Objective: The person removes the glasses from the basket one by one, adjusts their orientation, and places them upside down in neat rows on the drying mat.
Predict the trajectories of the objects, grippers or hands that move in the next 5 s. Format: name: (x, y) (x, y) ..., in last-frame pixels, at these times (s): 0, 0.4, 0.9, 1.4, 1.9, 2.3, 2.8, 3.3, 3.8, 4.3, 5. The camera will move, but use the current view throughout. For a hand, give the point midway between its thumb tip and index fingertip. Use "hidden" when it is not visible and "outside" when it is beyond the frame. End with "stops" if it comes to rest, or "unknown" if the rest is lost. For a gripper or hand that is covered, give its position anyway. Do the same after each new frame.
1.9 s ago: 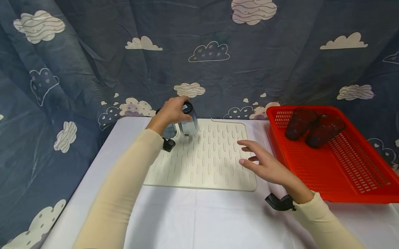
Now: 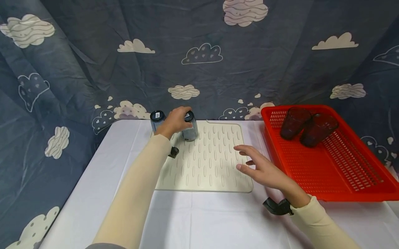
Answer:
left hand: (198, 117) (199, 118) (199, 118) (200, 118) (199, 116) (196, 116) (194, 146) (184, 156) (183, 161) (184, 163) (183, 166)
right hand: (240, 157) (240, 158) (239, 158) (238, 158) (242, 156) (250, 151) (272, 135) (304, 111) (328, 107) (326, 113) (320, 121)

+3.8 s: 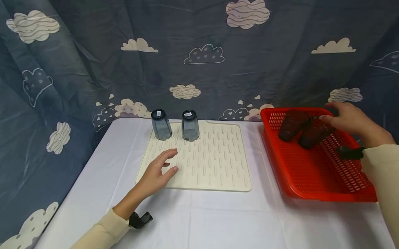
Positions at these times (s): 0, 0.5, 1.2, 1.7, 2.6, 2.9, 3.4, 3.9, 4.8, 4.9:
smoky blue drinking glass: (317, 132) (317, 132) (314, 131) (315, 133) (336, 108) (328, 100) (306, 98) (288, 99) (252, 110) (249, 112)
left hand: (184, 159) (185, 161) (184, 164) (182, 164) (180, 164) (179, 164) (176, 163) (173, 161) (173, 159) (173, 158)
right hand: (326, 109) (324, 115) (318, 123) (319, 126) (350, 95) (343, 89) (320, 87) (300, 90) (265, 105) (262, 107)

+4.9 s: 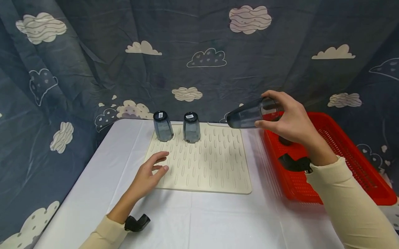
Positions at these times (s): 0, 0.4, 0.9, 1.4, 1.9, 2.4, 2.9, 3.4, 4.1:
smoky blue drinking glass: (253, 113) (242, 119) (229, 128) (217, 139) (204, 150) (199, 154) stops
left hand: (175, 159) (175, 158) (175, 156) (182, 156) (189, 157) (191, 157) (190, 156) (191, 151) (192, 151)
right hand: (264, 110) (254, 116) (241, 124) (229, 136) (219, 146) (215, 149) (216, 149) (218, 148) (220, 151)

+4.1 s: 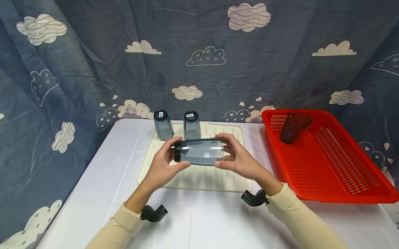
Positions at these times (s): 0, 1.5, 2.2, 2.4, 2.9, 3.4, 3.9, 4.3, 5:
smoky blue drinking glass: (201, 152) (184, 143) (196, 125) (202, 123) (212, 123) (216, 123) (217, 125) stops
left hand: (192, 150) (187, 139) (203, 116) (210, 114) (223, 114) (227, 113) (227, 115) stops
right hand: (220, 150) (245, 151) (245, 153) (244, 154) (243, 154) (243, 156) stops

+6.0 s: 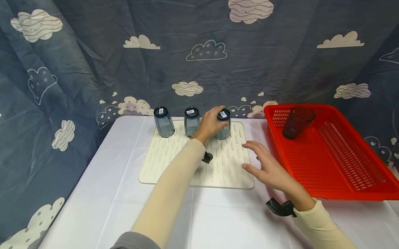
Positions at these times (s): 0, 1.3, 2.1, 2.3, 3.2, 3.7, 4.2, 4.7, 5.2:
left hand: (232, 114) (234, 114) (213, 135) (197, 145) (181, 156) (184, 158) (188, 163) (186, 163) (184, 161)
right hand: (247, 155) (247, 155) (250, 162) (252, 162) (254, 161) (266, 147) (288, 126) (304, 109) (304, 109)

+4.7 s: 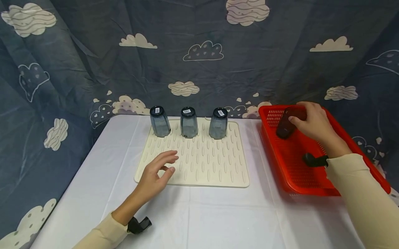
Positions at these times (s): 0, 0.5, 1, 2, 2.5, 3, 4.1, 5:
smoky blue drinking glass: (289, 122) (289, 123) (288, 123) (289, 124) (289, 126) (293, 124) (307, 109) (290, 106)
left hand: (183, 162) (181, 160) (179, 159) (175, 159) (174, 159) (174, 158) (169, 158) (168, 158)
right hand: (297, 109) (297, 110) (298, 112) (298, 116) (294, 118) (300, 115) (317, 100) (301, 96)

